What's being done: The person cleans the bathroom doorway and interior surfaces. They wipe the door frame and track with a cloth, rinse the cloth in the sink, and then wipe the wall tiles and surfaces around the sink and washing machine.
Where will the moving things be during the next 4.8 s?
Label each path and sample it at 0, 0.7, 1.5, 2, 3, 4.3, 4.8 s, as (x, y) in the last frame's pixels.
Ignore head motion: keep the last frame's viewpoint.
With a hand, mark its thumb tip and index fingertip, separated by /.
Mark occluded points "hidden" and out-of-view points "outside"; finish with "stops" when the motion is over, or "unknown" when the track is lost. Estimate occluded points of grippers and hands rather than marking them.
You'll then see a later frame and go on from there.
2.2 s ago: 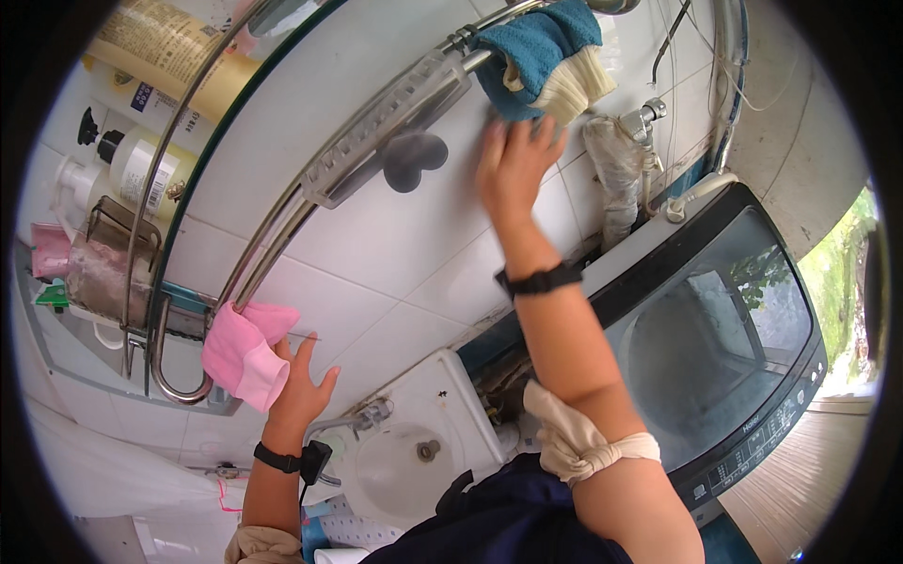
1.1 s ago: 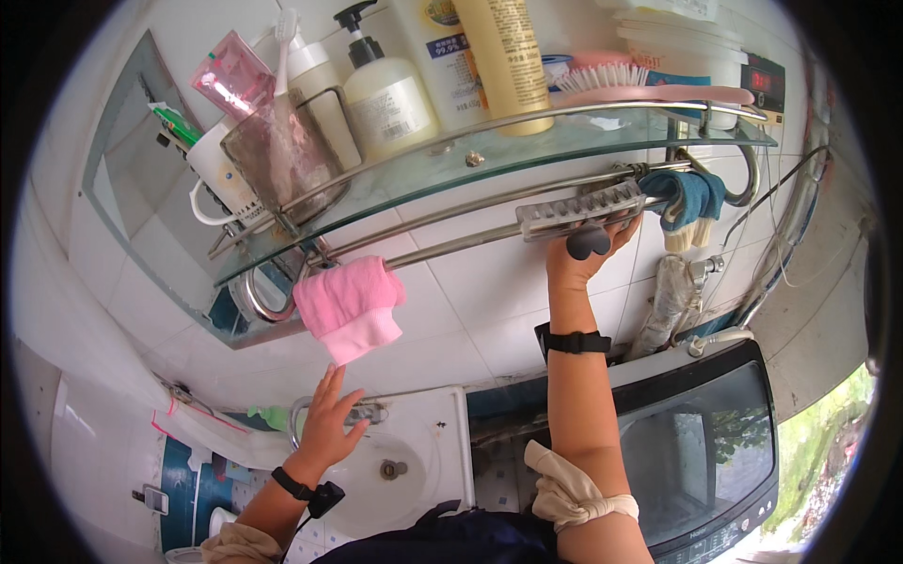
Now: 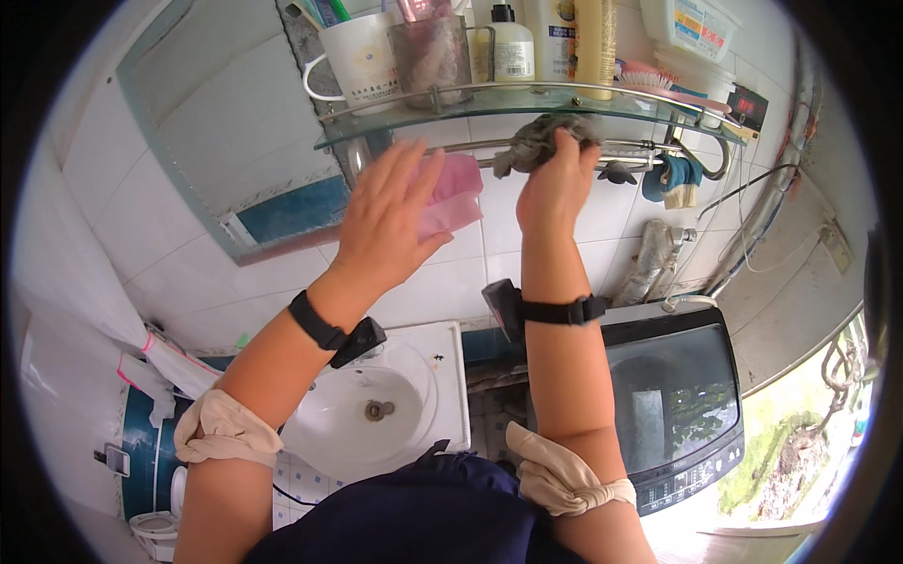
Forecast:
gray cleaning rag: (543, 141) (616, 123) (473, 133) (411, 151) (431, 131) (591, 201) (524, 186)
pink cuffed cloth: (446, 193) (448, 190) (438, 189) (408, 214) (418, 204) (443, 197) (437, 199)
left hand: (437, 218)/(442, 161) (427, 218)/(440, 160) (412, 212)/(423, 189) (387, 235)/(396, 223) (397, 234)/(411, 216) (415, 198)/(431, 183) (399, 212)/(426, 178)
right hand: (562, 130)/(570, 123) (565, 79)/(596, 72) (481, 93)/(498, 87) (400, 131)/(406, 106) (431, 132)/(426, 112) (600, 212)/(606, 198) (507, 210)/(515, 187)

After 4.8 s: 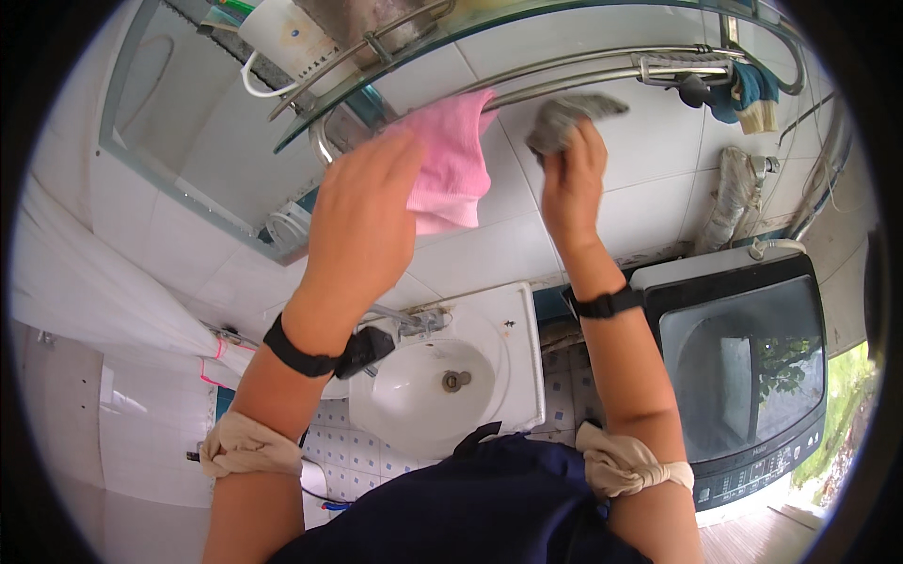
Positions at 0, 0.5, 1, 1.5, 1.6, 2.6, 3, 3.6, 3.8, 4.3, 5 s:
gray cleaning rag: (567, 120) (513, 202) (525, 195) (526, 174) (519, 203) (601, 244) (574, 207) (631, 235) (647, 176) (651, 255) (632, 270)
left hand: (401, 189)/(421, 139) (396, 156)/(422, 109) (334, 305)/(306, 259) (283, 403)/(265, 379) (282, 404)/(264, 382) (356, 383)/(357, 356) (366, 395)/(364, 370) (375, 399)/(374, 373) (385, 387)/(382, 361) (386, 380)/(386, 354) (489, 438)/(494, 425)
right hand: (553, 153)/(557, 124) (508, 231)/(490, 219) (510, 224)/(494, 202) (492, 207)/(481, 181) (494, 219)/(486, 194) (576, 241)/(591, 243) (533, 227)/(549, 202) (605, 223)/(622, 218) (620, 175)/(645, 168) (637, 246)/(636, 247) (609, 267)/(620, 262)

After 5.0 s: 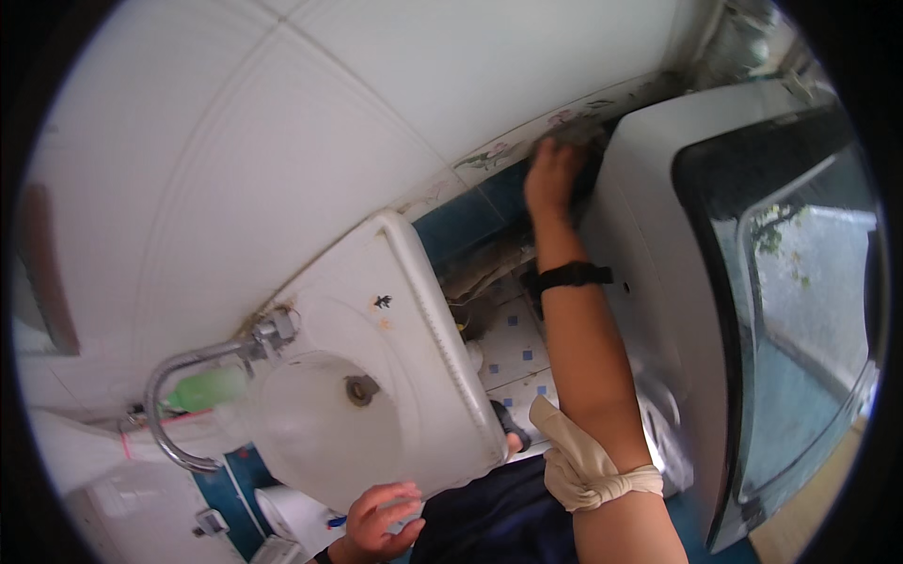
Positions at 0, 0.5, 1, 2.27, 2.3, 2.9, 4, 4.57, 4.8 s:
gray cleaning rag: (576, 134) (495, 176) (529, 147) (515, 191) (503, 193) (535, 172) (397, 263) (483, 213) (506, 207)
left hand: (413, 519)/(409, 504) (515, 493)/(527, 471) (508, 407)/(504, 395) (482, 398)/(474, 386) (483, 398)/(476, 387) (486, 411)/(480, 400) (488, 403)/(480, 392) stops
right hand: (533, 139)/(549, 127) (454, 210)/(469, 181) (485, 167)/(497, 145) (482, 195)/(505, 180) (474, 200)/(496, 184) (498, 184)/(516, 166) (362, 294)/(341, 291) (469, 242)/(457, 249) (512, 225)/(491, 225)

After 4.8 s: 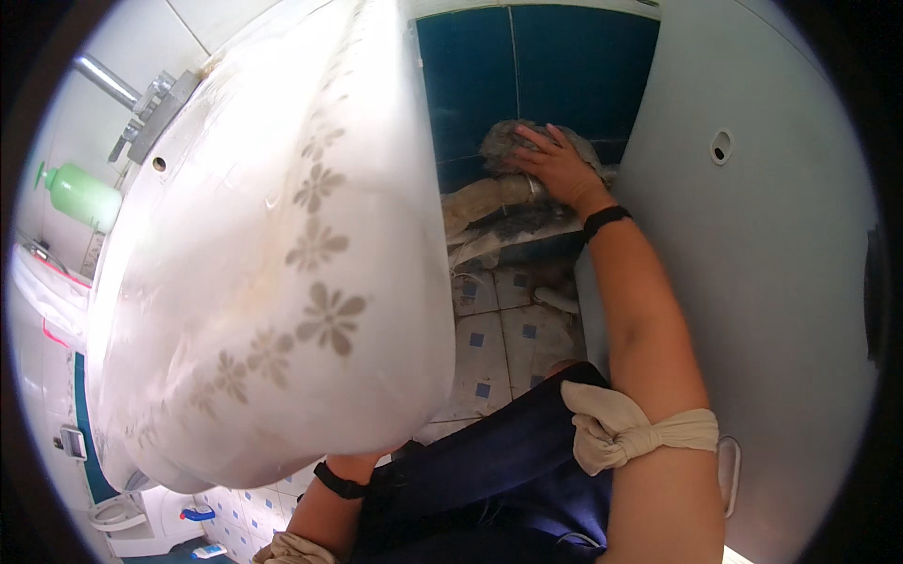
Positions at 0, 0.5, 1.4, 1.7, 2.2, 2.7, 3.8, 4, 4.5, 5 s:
gray cleaning rag: (529, 145) (600, 119) (527, 144) (551, 147) (575, 271) (566, 266) hidden hidden hidden hidden
steel wool scrubber: (516, 226) (516, 226) (516, 226) (516, 226) (530, 228) (440, 184) hidden hidden hidden hidden
left hand: (428, 398)/(424, 364) (441, 382)/(435, 346) (451, 369)/(447, 341) (461, 304)/(453, 293) (511, 217)/(512, 223) (408, 175)/(407, 181) (379, 359)/(366, 345) (356, 366)/(341, 345) (358, 374)/(355, 366) (355, 399)/(347, 378)
right hand: (530, 172)/(504, 165) (573, 117)/(593, 107) (515, 133)/(538, 149) (589, 140)/(566, 129) (610, 257)/(585, 239) (600, 256)/(575, 240) (382, 285)/(367, 271) (313, 328)/(302, 291) (290, 317)/(279, 279) (282, 381)/(256, 363)

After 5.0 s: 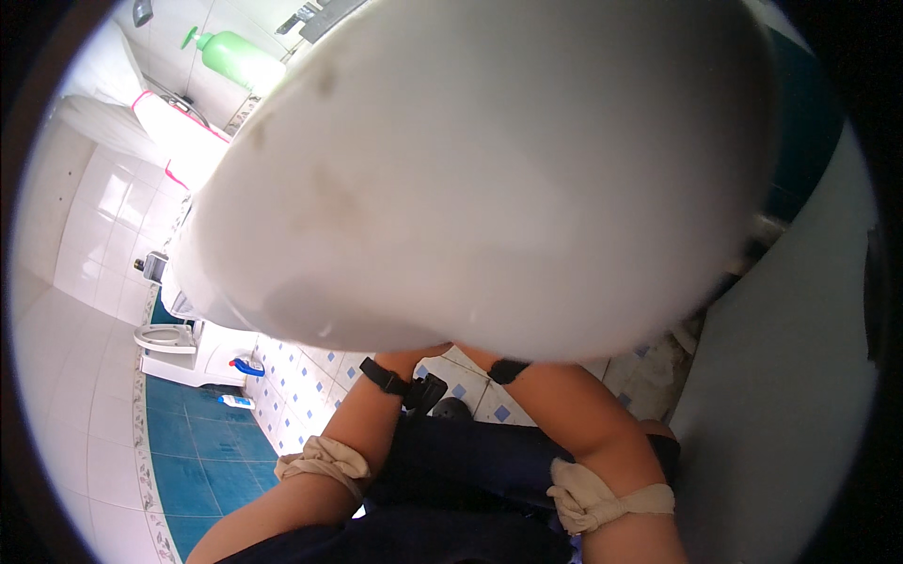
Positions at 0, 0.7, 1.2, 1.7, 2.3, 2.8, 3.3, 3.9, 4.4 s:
gray cleaning rag: hidden hidden (508, 298) (550, 323) hidden hidden (614, 450) hidden hidden
left hand: (456, 328)/(459, 306) (460, 337)/(459, 324) (465, 337)/(464, 326) (486, 338)/(483, 323) (498, 340)/(496, 326) (508, 367)/(506, 353) (451, 484)/(452, 468) unknown
right hand: (395, 278)/(379, 252) (462, 252)/(477, 236) (501, 307)/(506, 293) (560, 277)/(563, 278) (627, 339)/(617, 331) (638, 372)/(629, 365) (615, 437)/(612, 430) unknown

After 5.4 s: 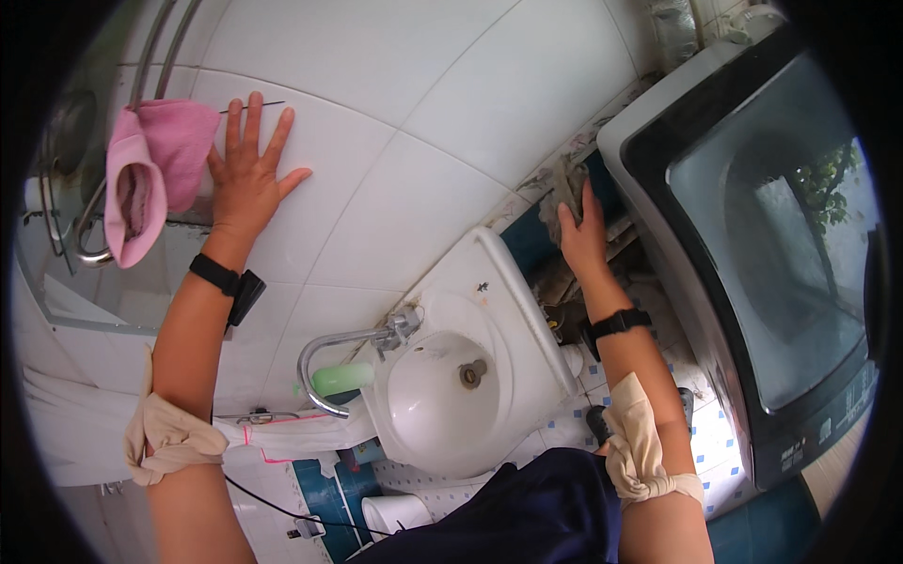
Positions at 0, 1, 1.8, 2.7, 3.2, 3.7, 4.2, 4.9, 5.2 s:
gray cleaning rag: (563, 190) (525, 184) (592, 125) (559, 164) (705, 365) hidden hidden hidden hidden
left hand: (303, 171)/(291, 110) (305, 164)/(291, 103) (296, 187)/(285, 121) (310, 188)/(294, 128) (316, 172)/(306, 116) (478, 247)/(471, 199) (645, 371)/(648, 327) (733, 359)/(690, 286) (736, 365)/(684, 305)
right hand: (564, 203)/(583, 178) (522, 203)/(531, 182) (570, 140)/(592, 126) (558, 169)/(558, 173) (735, 388)/(721, 318) unknown

